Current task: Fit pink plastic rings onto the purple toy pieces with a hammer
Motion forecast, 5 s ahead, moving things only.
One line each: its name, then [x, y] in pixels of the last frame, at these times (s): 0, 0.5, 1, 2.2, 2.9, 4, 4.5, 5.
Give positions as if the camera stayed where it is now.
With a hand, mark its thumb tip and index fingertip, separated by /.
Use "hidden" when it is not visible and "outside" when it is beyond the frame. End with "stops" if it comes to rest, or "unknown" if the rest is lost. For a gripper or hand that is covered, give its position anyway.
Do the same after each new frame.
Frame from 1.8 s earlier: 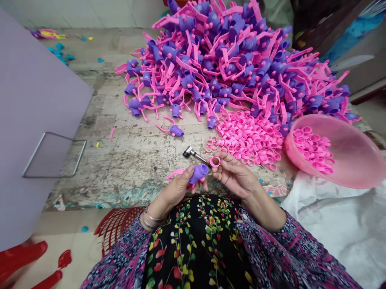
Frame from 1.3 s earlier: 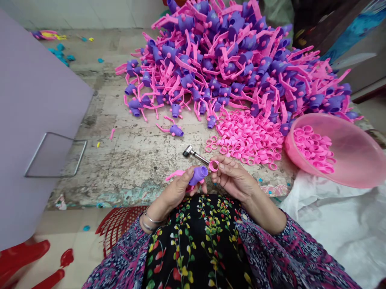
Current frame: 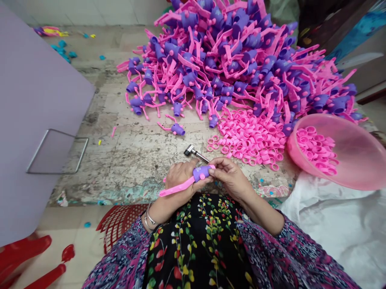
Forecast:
purple toy piece with pink legs: [201, 173] [226, 152] [216, 177] [203, 176] [201, 175] stops
pink plastic ring: [212, 169] [241, 153] [233, 174] [213, 173] [212, 171] stops
left hand: [209, 180]/[199, 160] [196, 171]/[198, 157] [195, 186]/[214, 183] [202, 164]/[199, 190] [196, 164]/[200, 185] [194, 163]/[202, 186] stops
right hand: [209, 170]/[211, 165] [236, 154]/[241, 147] [232, 178]/[229, 170] [211, 180]/[208, 169] [206, 178]/[211, 170] [207, 175]/[207, 165] [207, 174]/[208, 166] [208, 174]/[207, 163]

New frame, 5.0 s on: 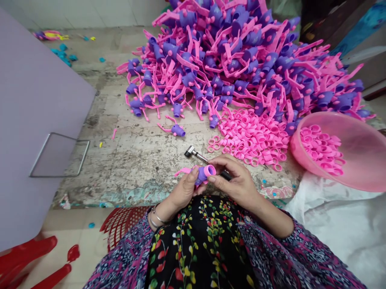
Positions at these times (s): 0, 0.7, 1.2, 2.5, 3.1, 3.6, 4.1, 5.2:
left hand: [194, 166]/[203, 185] [195, 167]/[202, 190] [194, 167]/[200, 192] [196, 168]/[206, 185] [196, 167]/[204, 187] [195, 168]/[200, 192] stops
right hand: [208, 177]/[208, 165] [208, 179]/[206, 169] [208, 178]/[205, 170] [212, 169]/[201, 167] [210, 177]/[205, 163] [208, 178]/[208, 172] stops

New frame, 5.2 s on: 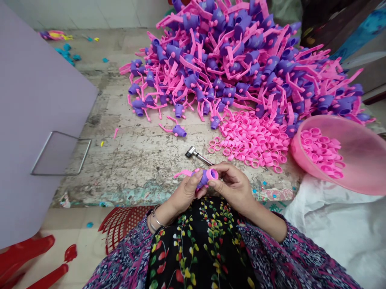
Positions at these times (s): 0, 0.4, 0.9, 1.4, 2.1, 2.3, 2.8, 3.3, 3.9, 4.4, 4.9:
purple toy piece with pink legs: [203, 178] [203, 177] [210, 177] [211, 178] [212, 184] [212, 184] [203, 174] [201, 174] [200, 172] stops
pink plastic ring: [213, 174] [216, 175] [224, 178] [223, 180] [218, 176] [216, 176] [213, 174] [210, 171] [208, 167] stops
left hand: [198, 169]/[200, 195] [204, 172]/[204, 183] [213, 174]/[210, 176] [217, 174]/[212, 170] [222, 186]/[217, 172] [221, 184]/[214, 177] [197, 162]/[204, 181] [192, 161]/[203, 185] [193, 161]/[203, 182] stops
right hand: [209, 181]/[210, 173] [233, 155]/[214, 154] [230, 141]/[203, 155] [225, 147]/[202, 161] [217, 157]/[198, 163] [217, 157]/[200, 163] [230, 154]/[218, 155] [225, 177]/[226, 171] [222, 176]/[224, 171] stops

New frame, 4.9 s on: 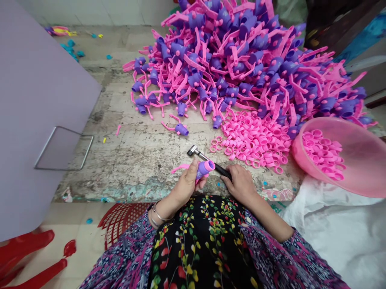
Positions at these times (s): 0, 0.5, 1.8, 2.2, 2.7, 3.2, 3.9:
purple toy piece with pink legs: [202, 169] [198, 166] [179, 148] [182, 148] [186, 145] [186, 145] [194, 154]
pink plastic ring: [210, 165] [206, 161] [186, 142] [188, 143] [193, 141] [192, 140] [202, 150]
small hammer with black handle: [216, 166] [214, 164] hidden [223, 155] [231, 150] [230, 152] [213, 163]
left hand: [196, 160]/[205, 179] [191, 155]/[203, 175] [171, 140]/[180, 153] [174, 137]/[181, 148] [179, 136]/[184, 145] [180, 138]/[186, 143] [188, 144]/[196, 161]

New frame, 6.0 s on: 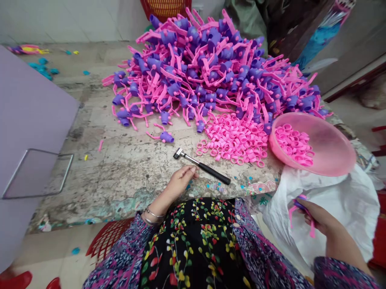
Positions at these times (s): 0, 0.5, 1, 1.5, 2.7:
purple toy piece with pink legs: [166, 137] [166, 137] [166, 137] [166, 137] [213, 174]
left hand: [196, 169]/[199, 170] [195, 171]/[199, 172] [195, 172]/[198, 175] [195, 174]/[199, 175] [194, 181]/[202, 172]

